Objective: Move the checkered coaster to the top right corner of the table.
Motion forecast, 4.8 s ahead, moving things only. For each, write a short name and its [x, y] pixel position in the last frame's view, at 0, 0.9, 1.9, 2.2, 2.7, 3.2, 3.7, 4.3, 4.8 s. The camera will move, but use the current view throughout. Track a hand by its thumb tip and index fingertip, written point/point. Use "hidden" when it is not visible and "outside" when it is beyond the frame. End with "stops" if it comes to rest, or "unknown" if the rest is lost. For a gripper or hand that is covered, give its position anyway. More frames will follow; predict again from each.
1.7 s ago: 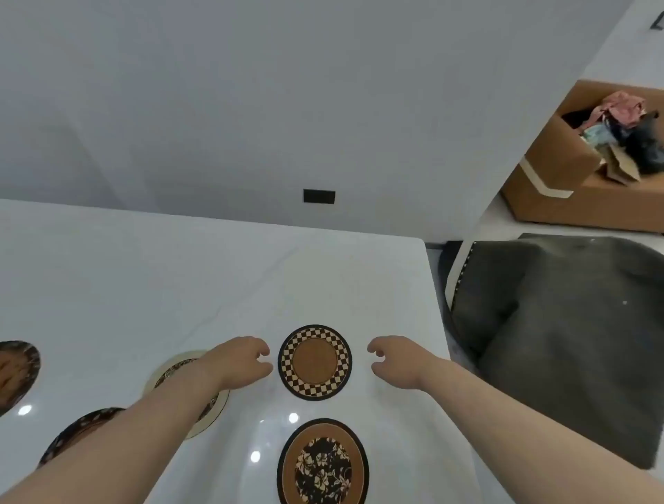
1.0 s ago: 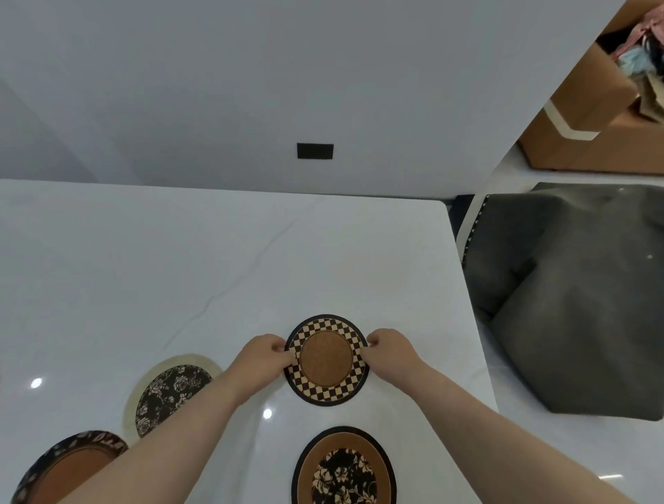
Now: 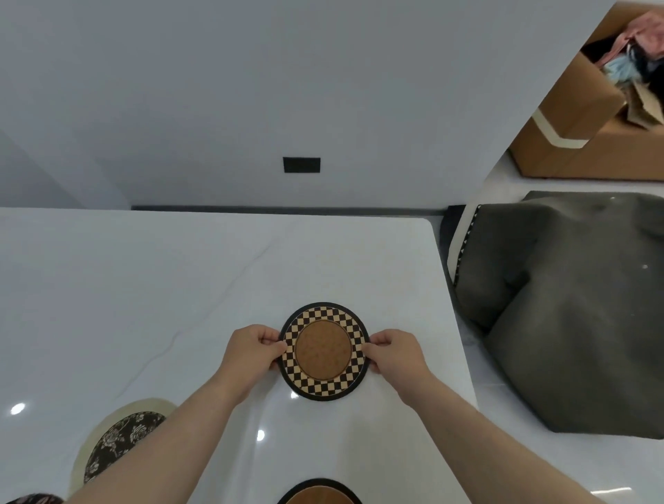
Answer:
checkered-rim coaster: [324, 351] [336, 281] stops
left hand: [283, 346]/[285, 343] [305, 270]/[302, 266] [318, 299]/[299, 259] [314, 295]/[298, 259] [313, 293]/[299, 260] [313, 294]/[298, 261] [313, 293]/[299, 260] [311, 292]/[303, 266] [300, 343]/[290, 312]
right hand: [365, 347]/[366, 348] [370, 278]/[370, 270] [357, 299]/[373, 265] [360, 294]/[373, 264] [361, 295]/[373, 264] [361, 296]/[373, 264] [361, 295]/[373, 264] [359, 294]/[371, 264] [375, 332]/[370, 305]

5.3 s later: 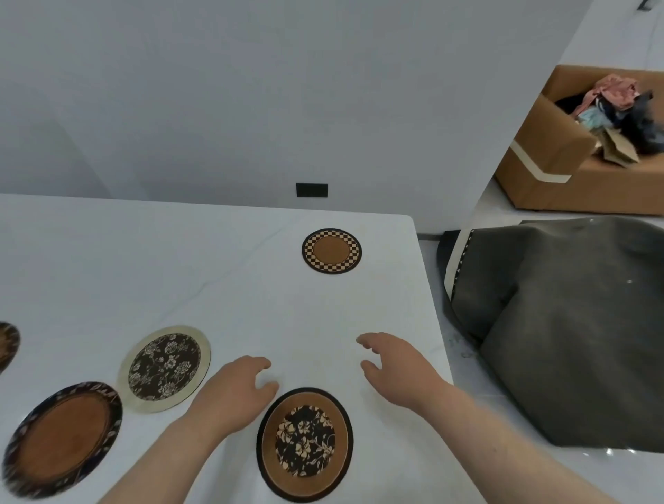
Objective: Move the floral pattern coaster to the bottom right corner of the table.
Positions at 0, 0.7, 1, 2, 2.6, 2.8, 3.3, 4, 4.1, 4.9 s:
brown coaster with black floral center: [305, 443] [307, 429] [309, 431] [324, 399] [324, 411] [324, 411] [327, 408] [327, 407] [327, 407] [332, 398]
left hand: [276, 376]/[271, 353] [262, 454]/[250, 465] [258, 456]/[267, 453] [274, 396]/[281, 393] [285, 420]/[276, 384] [290, 455]/[276, 376] [300, 443]/[285, 377] [295, 440]/[286, 376] [295, 439]/[286, 377] [252, 410]/[257, 377]
right hand: [362, 357]/[356, 333] [346, 439]/[355, 442] [348, 441]/[352, 449] [366, 398]/[365, 406] [355, 412]/[365, 384] [349, 453]/[361, 382] [349, 441]/[359, 381] [350, 440]/[357, 381] [350, 440]/[358, 382] [377, 400]/[378, 372]

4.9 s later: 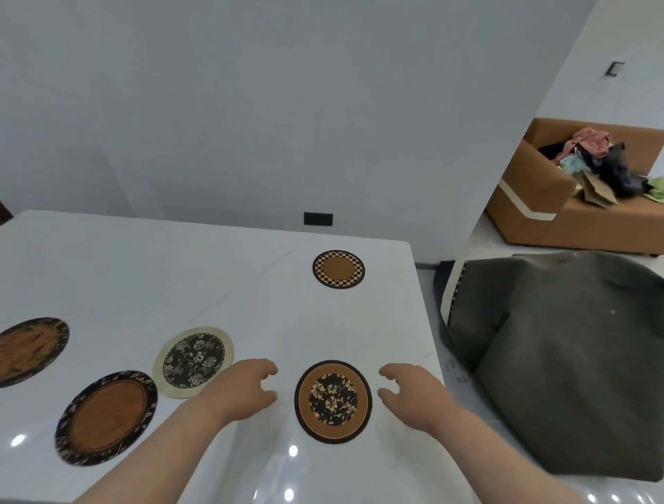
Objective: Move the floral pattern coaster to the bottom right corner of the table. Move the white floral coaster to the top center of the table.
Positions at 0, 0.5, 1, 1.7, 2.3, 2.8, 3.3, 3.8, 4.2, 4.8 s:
cream-rimmed white floral coaster: [193, 362] [193, 362] [193, 362] [193, 362] [193, 362] [193, 362] [190, 357] [196, 324] [200, 277] [200, 259]
left hand: [275, 389]/[278, 365] [232, 386]/[235, 372] [149, 395]/[157, 367] outside [24, 420]/[54, 383] [129, 354]/[140, 339] [163, 350]/[164, 344] [168, 315]/[169, 304] [176, 268]/[173, 257] [180, 250]/[179, 242]
right hand: [378, 385]/[379, 365] [385, 364]/[378, 343] [324, 376]/[321, 357] [184, 449]/[199, 412] [198, 396]/[209, 376] [218, 346]/[229, 342] [220, 344]/[230, 333] [228, 320]/[227, 317] [230, 274]/[231, 270] [230, 255]/[226, 251]

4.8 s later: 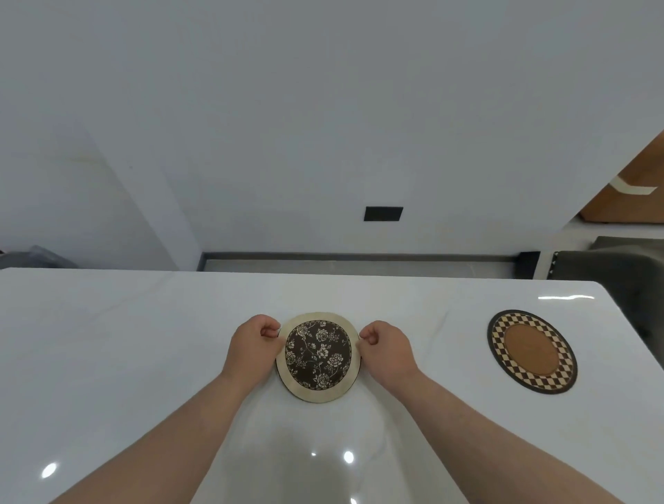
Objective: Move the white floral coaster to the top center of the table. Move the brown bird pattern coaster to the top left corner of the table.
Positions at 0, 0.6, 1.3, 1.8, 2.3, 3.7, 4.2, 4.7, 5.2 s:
cream-rimmed white floral coaster: [319, 356] [308, 358] [304, 356] stops
left hand: [282, 342]/[280, 330] [262, 346]/[259, 335] [281, 393]/[256, 336] [282, 393]/[259, 339] [277, 384]/[261, 335] [230, 379]/[230, 354] outside/[195, 462] outside unknown
right hand: [364, 344]/[360, 340] [356, 352]/[348, 347] [320, 389]/[345, 328] [318, 391]/[343, 328] [320, 385]/[342, 327] [333, 380]/[335, 345] outside/[352, 443] outside unknown

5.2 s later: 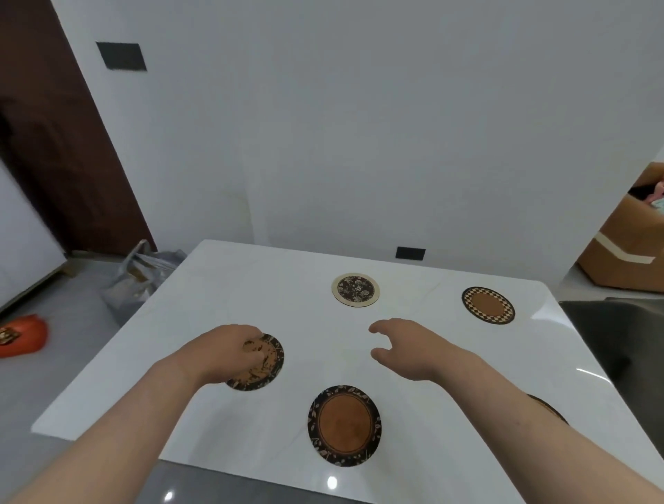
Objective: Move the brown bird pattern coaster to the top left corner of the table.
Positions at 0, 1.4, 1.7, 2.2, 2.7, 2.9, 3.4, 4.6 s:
brown bird pattern coaster: [256, 362] [256, 362] [256, 362] [256, 369] [254, 368] [253, 345] [247, 305] [241, 281]
left hand: [260, 350]/[262, 332] [180, 379]/[185, 364] [206, 361]/[209, 359] [211, 368]/[217, 361] [226, 347]/[230, 344] [225, 328]/[229, 316] [220, 290]/[219, 284] [214, 271]/[216, 263]
right hand: [374, 346]/[369, 323] [259, 373]/[267, 353] [260, 355]/[268, 348] [264, 345]/[268, 346] [278, 345]/[278, 344] [278, 328]/[278, 328] [269, 294]/[270, 291] [259, 273]/[260, 273]

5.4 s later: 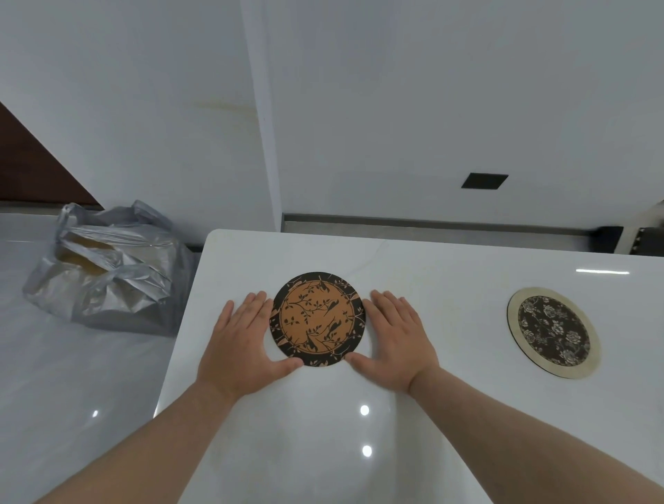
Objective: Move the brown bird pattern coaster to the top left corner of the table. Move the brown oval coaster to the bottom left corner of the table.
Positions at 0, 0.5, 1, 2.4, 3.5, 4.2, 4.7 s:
left hand: [302, 358]/[270, 298] [299, 357]/[271, 301] [301, 360]/[267, 299] [286, 343]/[284, 320] outside outside outside
right hand: [345, 349]/[364, 296] [345, 347]/[362, 297] [345, 346]/[362, 297] [391, 339]/[390, 322] outside outside outside

